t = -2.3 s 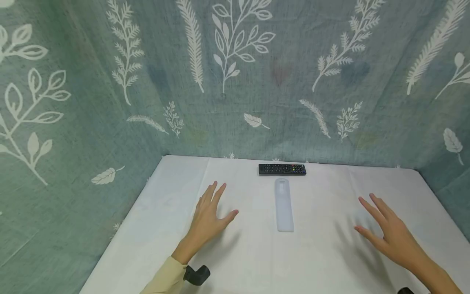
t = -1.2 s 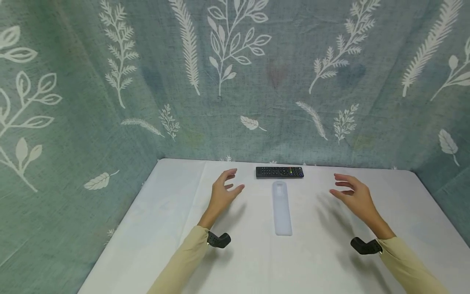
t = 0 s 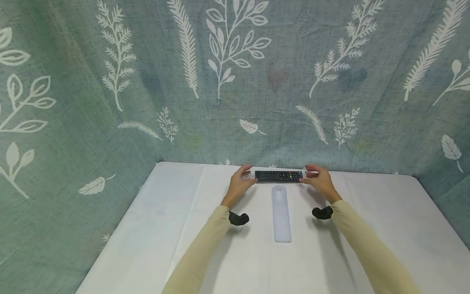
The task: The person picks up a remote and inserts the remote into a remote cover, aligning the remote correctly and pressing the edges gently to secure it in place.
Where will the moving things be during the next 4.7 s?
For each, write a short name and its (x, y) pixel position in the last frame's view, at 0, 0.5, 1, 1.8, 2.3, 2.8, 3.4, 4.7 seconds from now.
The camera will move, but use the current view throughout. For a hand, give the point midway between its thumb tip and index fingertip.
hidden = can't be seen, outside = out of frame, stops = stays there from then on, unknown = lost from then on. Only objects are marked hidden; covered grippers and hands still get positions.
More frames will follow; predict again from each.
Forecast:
black remote control: (279, 176) (279, 176) (280, 174) (283, 171) (283, 173) (283, 175) (285, 178) (282, 199)
left hand: (245, 172) (248, 176) (248, 175) (252, 175) (254, 181) (256, 186) (263, 193) (268, 198)
right hand: (294, 172) (290, 176) (292, 172) (294, 164) (293, 165) (291, 164) (290, 164) (279, 187)

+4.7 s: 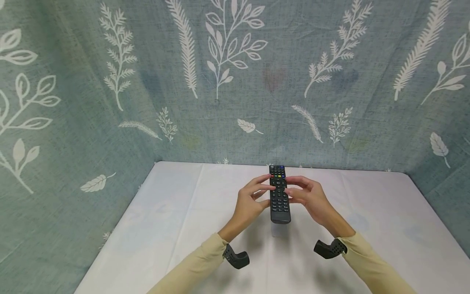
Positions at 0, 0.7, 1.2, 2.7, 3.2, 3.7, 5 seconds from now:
black remote control: (279, 193) (279, 193) (283, 189) (281, 168) (281, 167) (280, 167) (276, 171)
left hand: (266, 193) (265, 192) (268, 186) (267, 167) (266, 163) (264, 162) (262, 165)
right hand: (276, 183) (276, 186) (279, 185) (279, 169) (277, 166) (276, 165) (271, 168)

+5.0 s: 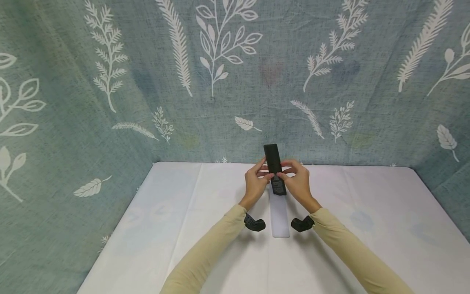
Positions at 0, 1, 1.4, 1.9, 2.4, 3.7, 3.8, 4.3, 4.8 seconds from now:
translucent white remote cover: (279, 212) (278, 212) (277, 212) (277, 213) (277, 213) (279, 219) (279, 220) (278, 220) (277, 223)
left hand: (261, 165) (259, 166) (257, 166) (257, 165) (255, 165) (262, 178) stops
right hand: (270, 167) (271, 192) (270, 195) (272, 196) (273, 195) (276, 185) stops

